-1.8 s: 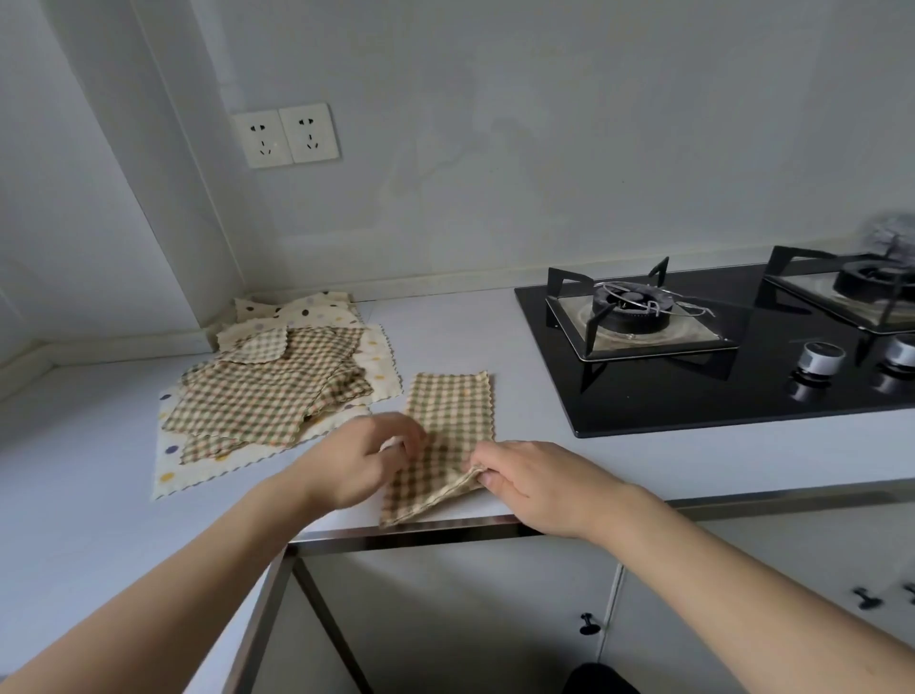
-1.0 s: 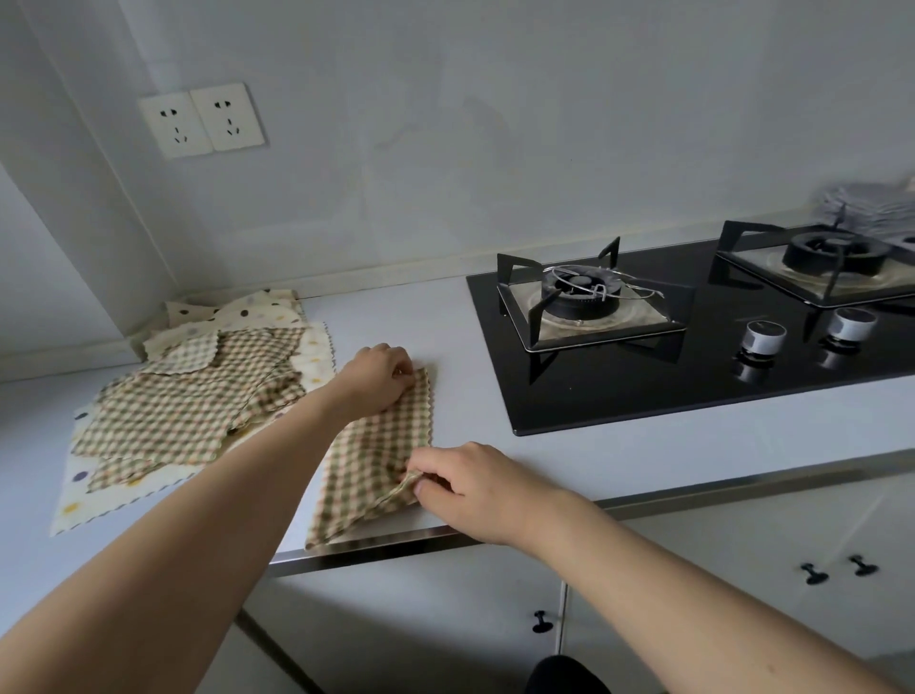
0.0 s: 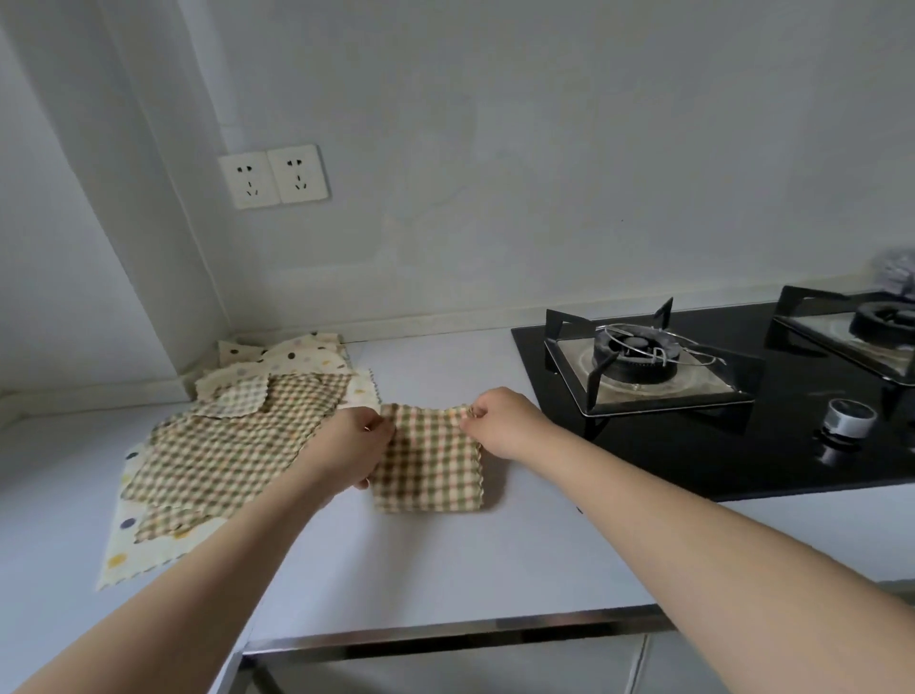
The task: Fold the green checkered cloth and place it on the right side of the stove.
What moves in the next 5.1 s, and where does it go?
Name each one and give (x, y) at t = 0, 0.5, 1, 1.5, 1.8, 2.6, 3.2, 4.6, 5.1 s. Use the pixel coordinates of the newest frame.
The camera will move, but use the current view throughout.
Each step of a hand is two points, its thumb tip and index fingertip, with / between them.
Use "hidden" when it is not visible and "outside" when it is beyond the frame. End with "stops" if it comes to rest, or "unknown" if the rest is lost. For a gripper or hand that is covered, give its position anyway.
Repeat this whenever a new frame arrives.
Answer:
green checkered cloth: (427, 459) (433, 459) (440, 462) (431, 467) (434, 465) (462, 438) (522, 318) outside outside
left hand: (387, 421)/(383, 445) (394, 439)/(398, 431) (417, 466)/(429, 458) (419, 477)/(429, 454) (408, 450)/(422, 452) (410, 421)/(425, 417) (472, 372)/(470, 360) outside outside
right hand: (468, 421)/(484, 428) (468, 443)/(466, 428) (469, 445)/(454, 447) (444, 475)/(459, 457) (449, 462)/(466, 456) (486, 429)/(496, 403) (541, 345)/(542, 328) outside outside

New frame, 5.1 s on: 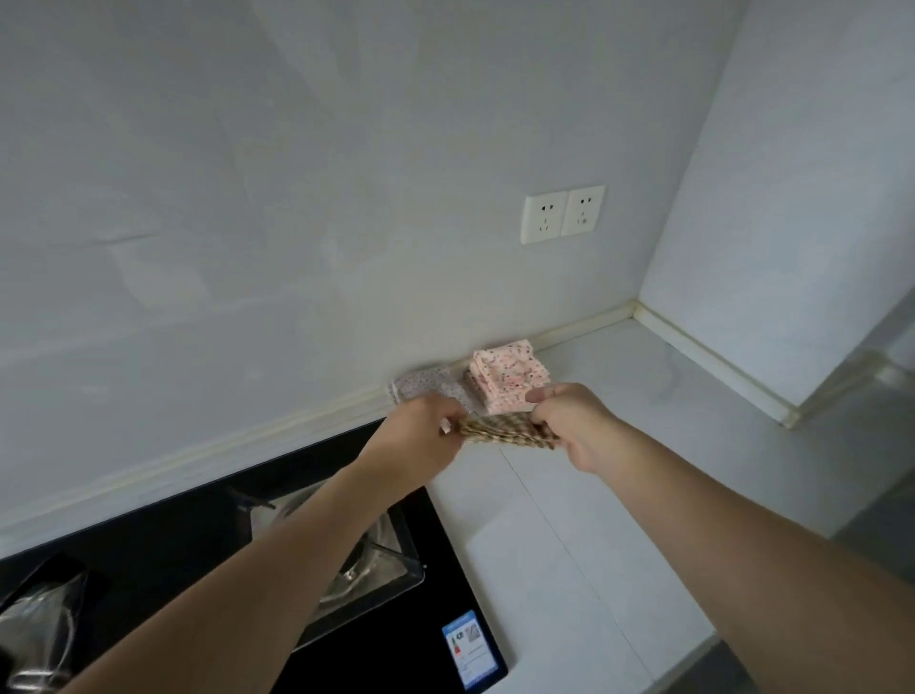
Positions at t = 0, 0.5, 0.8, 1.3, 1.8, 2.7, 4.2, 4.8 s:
green checkered cloth: (506, 429) (610, 351) (591, 332) (581, 341) (584, 338) (576, 355) hidden hidden
left hand: (457, 426)/(470, 424) (575, 367)/(580, 367) (569, 361)/(569, 362) (570, 371)/(565, 371) (570, 376)/(566, 364) (368, 383)/(354, 359) outside outside
right hand: (533, 422)/(521, 407) (615, 358)/(599, 347) (600, 341)/(588, 337) (595, 353)/(588, 353) (588, 352)/(578, 342) (451, 376)/(444, 340) outside outside

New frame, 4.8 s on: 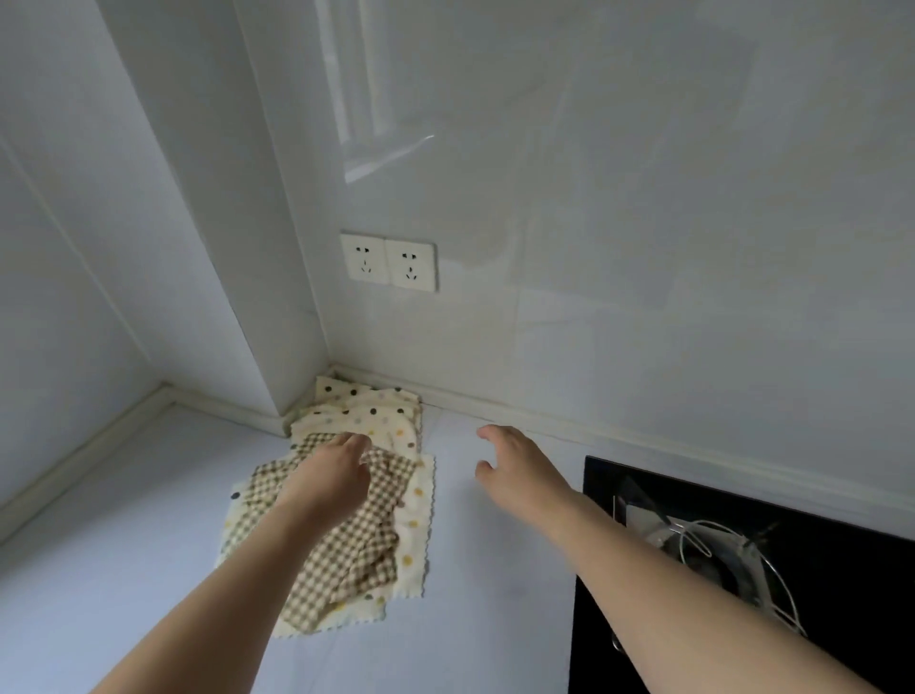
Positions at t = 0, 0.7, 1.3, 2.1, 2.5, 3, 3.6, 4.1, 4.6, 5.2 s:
green checkered cloth: (332, 537) (322, 526) (305, 551) outside outside outside outside outside outside outside
left hand: (364, 457)/(369, 435) (331, 466)/(333, 449) (289, 444)/(292, 451) (348, 533)/(362, 523) (350, 607)/(359, 601) outside (394, 640)/(388, 655) (401, 649)/(392, 656) outside/(393, 648) outside
right hand: (484, 456)/(479, 423) (366, 465)/(376, 449) (383, 473)/(383, 477) (527, 556)/(517, 563) (558, 606)/(539, 612) outside (551, 665)/(543, 658) (545, 685)/(539, 681) outside/(523, 693) (542, 688)/(524, 672)

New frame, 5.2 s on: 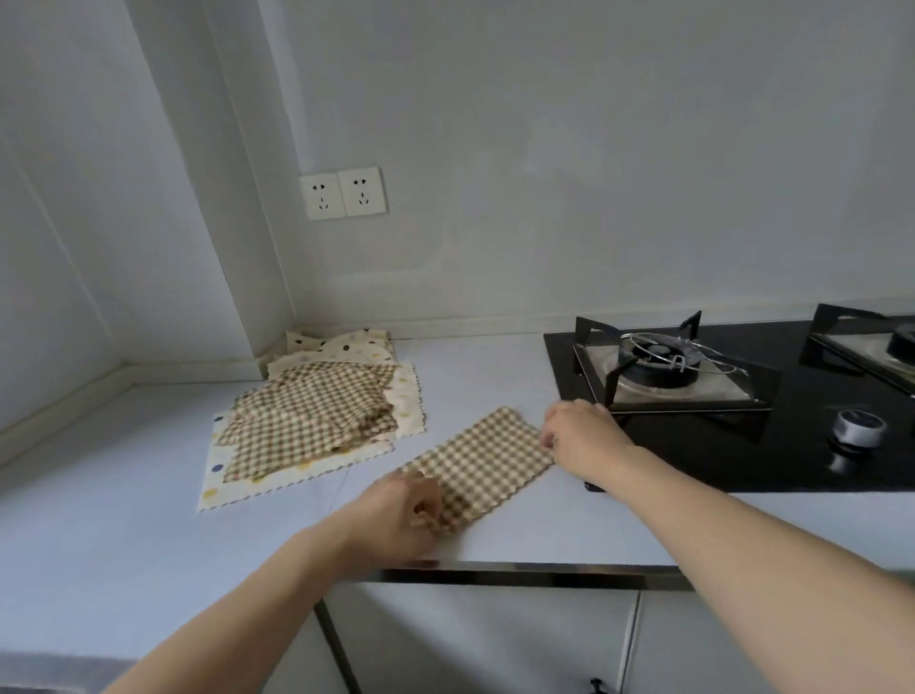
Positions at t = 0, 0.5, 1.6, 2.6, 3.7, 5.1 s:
green checkered cloth: (472, 469) (462, 480) (463, 490) (462, 485) (494, 461) (482, 462)
left hand: (424, 533)/(425, 525) (432, 543)/(429, 544) (448, 525)/(434, 505) (404, 577)/(409, 503) (472, 412)/(470, 423) (468, 433)/(480, 429)
right hand: (554, 436)/(536, 442) (490, 468)/(488, 448) (470, 432)/(486, 422) (437, 613)/(454, 545) (520, 433)/(538, 435) (500, 455)/(518, 440)

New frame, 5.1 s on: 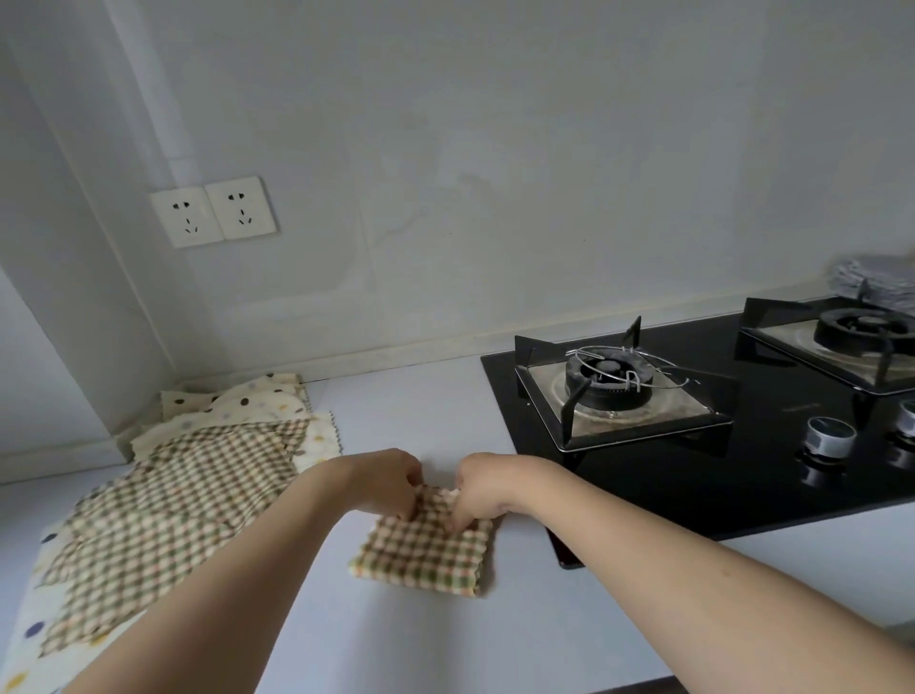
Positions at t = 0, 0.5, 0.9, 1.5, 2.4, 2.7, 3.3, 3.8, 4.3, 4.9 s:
green checkered cloth: (427, 544) (484, 618) (525, 531) (490, 100) outside outside outside outside outside outside
left hand: (405, 506)/(420, 496) (390, 480)/(388, 479) (445, 467)/(433, 457) (454, 227)/(457, 225) (885, 34)/(902, 46) outside outside outside outside outside
right hand: (449, 531)/(469, 508) (499, 489)/(513, 471) (518, 473)/(516, 443) (535, 239)/(516, 243) outside outside outside outside outside outside

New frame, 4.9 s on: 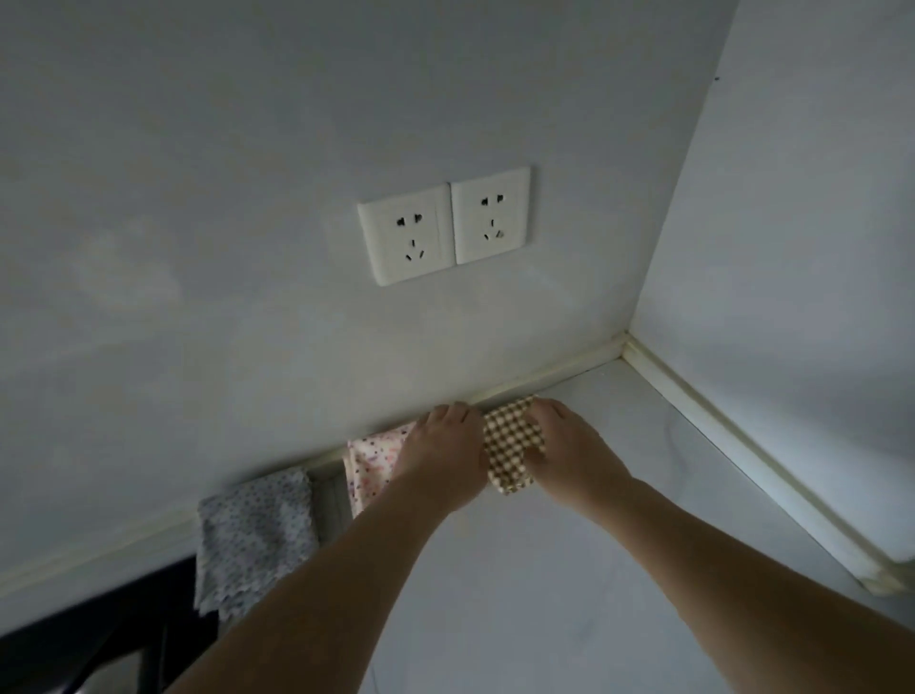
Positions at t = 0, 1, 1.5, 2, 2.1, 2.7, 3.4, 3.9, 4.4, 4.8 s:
right hand: (530, 446)/(525, 415) outside unknown

